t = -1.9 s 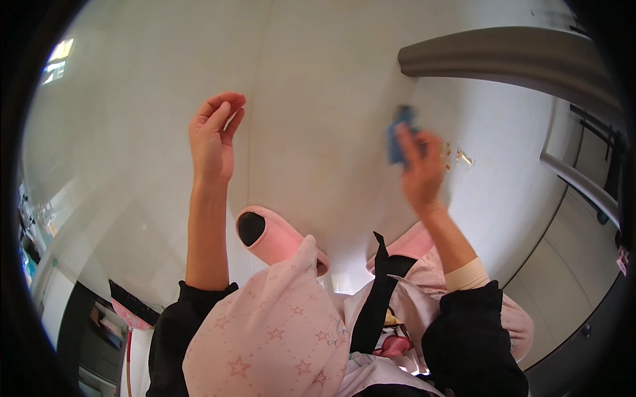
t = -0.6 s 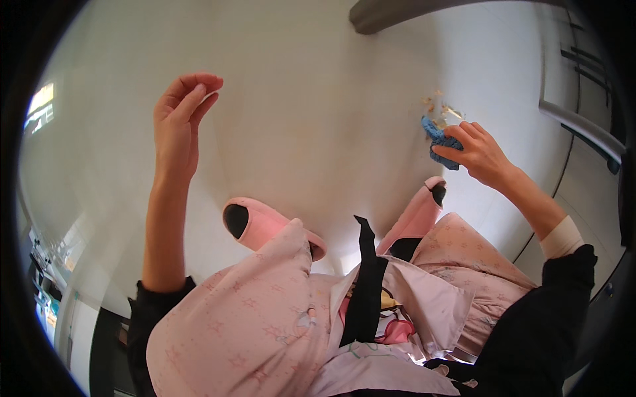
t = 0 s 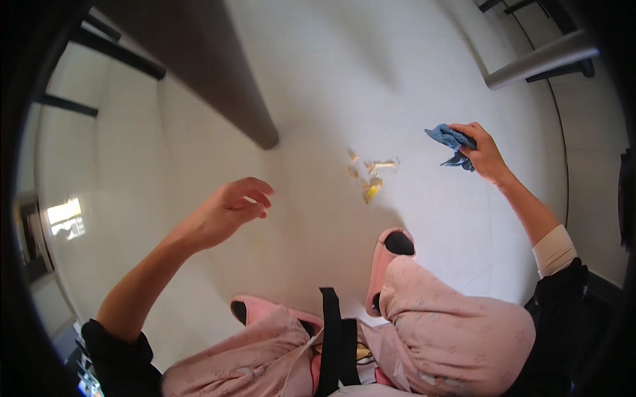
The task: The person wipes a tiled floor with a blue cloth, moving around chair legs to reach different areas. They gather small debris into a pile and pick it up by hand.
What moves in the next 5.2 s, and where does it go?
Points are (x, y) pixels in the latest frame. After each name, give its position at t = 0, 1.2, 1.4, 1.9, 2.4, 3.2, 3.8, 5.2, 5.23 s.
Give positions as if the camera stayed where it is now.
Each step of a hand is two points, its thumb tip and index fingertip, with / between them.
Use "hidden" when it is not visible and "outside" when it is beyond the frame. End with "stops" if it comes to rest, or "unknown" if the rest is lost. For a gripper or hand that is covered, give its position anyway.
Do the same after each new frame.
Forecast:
blue cloth: (451, 142) (435, 120) (473, 115) (361, 65) (342, 109) (419, 88) (402, 70) (467, 204) (469, 208)
left hand: (260, 209)/(266, 189) (256, 121)/(229, 109) (259, 126)/(240, 116) (262, 130)/(249, 124) (259, 129)/(244, 120) (212, 144)/(208, 102) (170, 152)/(161, 132) (226, 109)/(249, 88) (221, 106)/(249, 85)
right hand: (464, 150)/(451, 130) (445, 138)/(449, 114) (465, 124)/(478, 118) (365, 82)/(355, 64) (365, 110)/(348, 99) (432, 101)/(427, 81) (409, 73)/(397, 59) (510, 169)/(507, 162) (508, 165)/(504, 157)

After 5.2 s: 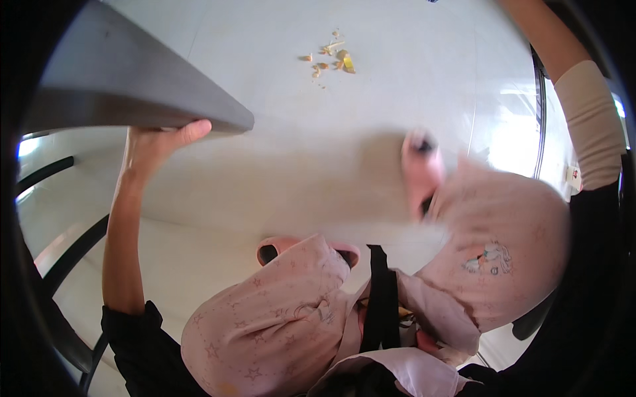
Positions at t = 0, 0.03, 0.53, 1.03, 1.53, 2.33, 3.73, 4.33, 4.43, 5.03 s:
blue cloth: outside outside (367, 22) (345, 110) (235, 180) (112, 182) (223, 192) (203, 98) (212, 100) (191, 197)
left hand: (195, 123)/(192, 95) (190, 127)/(189, 95) (195, 131)/(189, 85) (215, 136)/(206, 131) (201, 169)/(231, 155) (102, 170)/(96, 181) (244, 200)/(231, 182) (221, 97)/(225, 73) (229, 104)/(235, 81) (187, 211)/(170, 183)
right hand: outside outside (378, 14)/(363, 9) (352, 107)/(333, 103) (243, 192)/(224, 163) (236, 156)/(223, 148) (284, 161)/(270, 166) (308, 147)/(299, 152) (312, 150)/(303, 156) (304, 145)/(296, 151)

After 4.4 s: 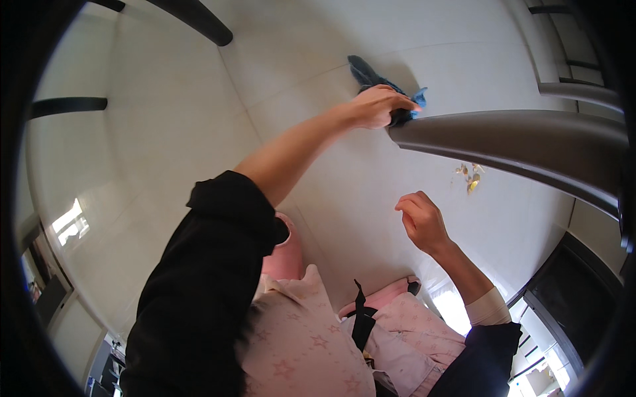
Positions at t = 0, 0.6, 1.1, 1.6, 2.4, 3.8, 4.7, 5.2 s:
blue cloth: (388, 89) (302, 130) (269, 97) (355, 181) (259, 171) (234, 154) (333, 174) (358, 194)
left hand: (393, 109)/(418, 107) (277, 132)/(304, 96) (276, 117)/(292, 97) (339, 182)/(362, 163) (272, 194)/(270, 177) (249, 163)/(241, 154) (342, 180)/(335, 157) (366, 207)/(358, 197)
right hand: (408, 211)/(402, 210) (404, 201)/(398, 199) (400, 203)/(394, 201) (426, 192)/(420, 189) (418, 188)/(413, 187) (443, 177)/(437, 177) (490, 183)/(488, 185) (502, 148)/(499, 148)

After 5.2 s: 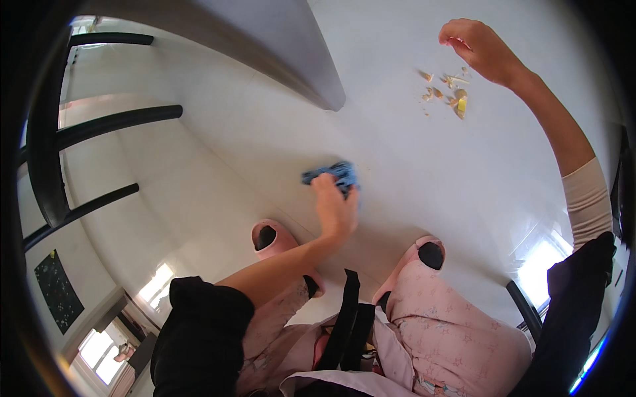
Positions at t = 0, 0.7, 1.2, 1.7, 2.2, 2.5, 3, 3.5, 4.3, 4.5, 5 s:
blue cloth: (335, 177) (407, 120) (519, 98) (548, 80) outside (448, 49) (504, 51) (496, 52) (406, 8) (409, 49) (516, 84)
left hand: (351, 186)/(335, 180) (406, 122)/(386, 113) (435, 144)/(440, 108) (361, 141)/(360, 119) (358, 148)/(356, 124) (361, 144)/(359, 122) (362, 142)/(364, 117) (362, 137)/(363, 115) stops
right hand: (453, 41)/(451, 44) (445, 149)/(440, 135) (521, 96)/(531, 93) (535, 77)/(542, 77) (451, 6)/outside (462, 77)/(443, 73) (512, 70)/(511, 54) (508, 65)/(506, 45) (412, 24)/(402, 9) (420, 64)/(407, 56) (517, 85)/(518, 79)

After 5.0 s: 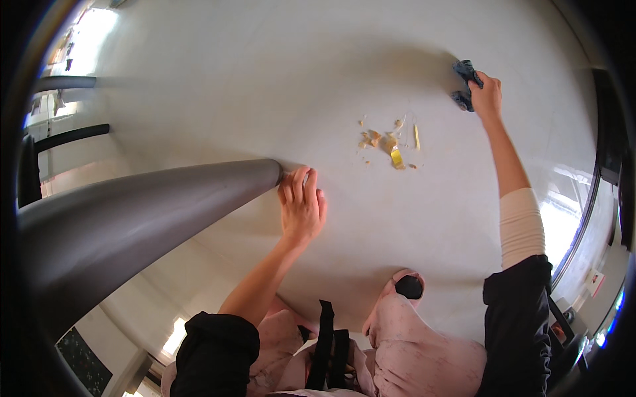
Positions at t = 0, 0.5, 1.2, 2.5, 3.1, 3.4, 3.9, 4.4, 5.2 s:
blue cloth: (465, 83) (415, 129) (393, 130) (472, 143) stops
pile of yellowish debris scraps: (389, 143) (389, 143) (362, 133) (374, 138) (360, 190) (365, 187) (335, 174) (329, 179) (346, 179)
left hand: (317, 193)/(313, 172) (312, 191)/(308, 170) (315, 189)/(310, 168) (332, 177)/(337, 170) (351, 156)/(382, 139) (353, 156)/(382, 143) (319, 151)/(344, 137) (305, 157)/(327, 144) (322, 155)/(348, 144)
right hand: (467, 83)/(467, 74) (427, 127)/(425, 114) (403, 132)/(408, 120) (377, 148)/(372, 146) (370, 197)/(363, 187) (390, 186)/(384, 180) (401, 140)/(405, 124) (387, 127)/(389, 125) (391, 130)/(398, 123)

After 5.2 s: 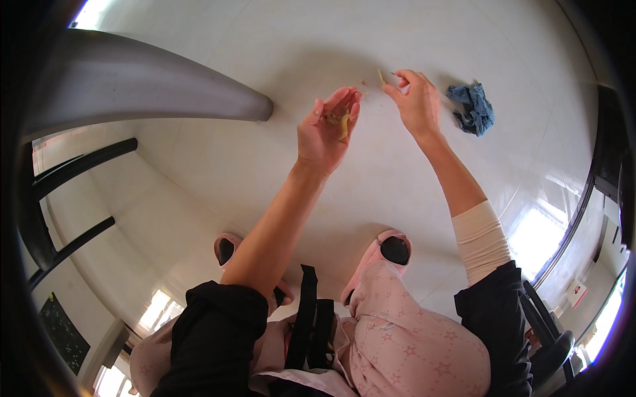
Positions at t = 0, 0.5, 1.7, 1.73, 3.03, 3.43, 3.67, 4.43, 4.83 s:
pile of yellowish debris scraps: (340, 123) (338, 122) (307, 112) (307, 112) (323, 111) (306, 113) (307, 112) (340, 120) (336, 118)
left hand: (319, 97)/(346, 88) (318, 96)/(347, 89) (288, 90)/(310, 79) (289, 90)/(312, 79) (310, 87)/(334, 78) (291, 92)/(313, 79) (293, 90)/(316, 79) (328, 92)/(359, 93) (327, 91)/(355, 90)
right hand: (391, 84)/(398, 79) (375, 91)/(381, 93) (374, 101)/(372, 103) (374, 100)/(373, 103) (383, 95)/(381, 91) (364, 99)/(362, 95) (366, 101)/(365, 103) (387, 110)/(369, 101) (393, 103)/(384, 94)

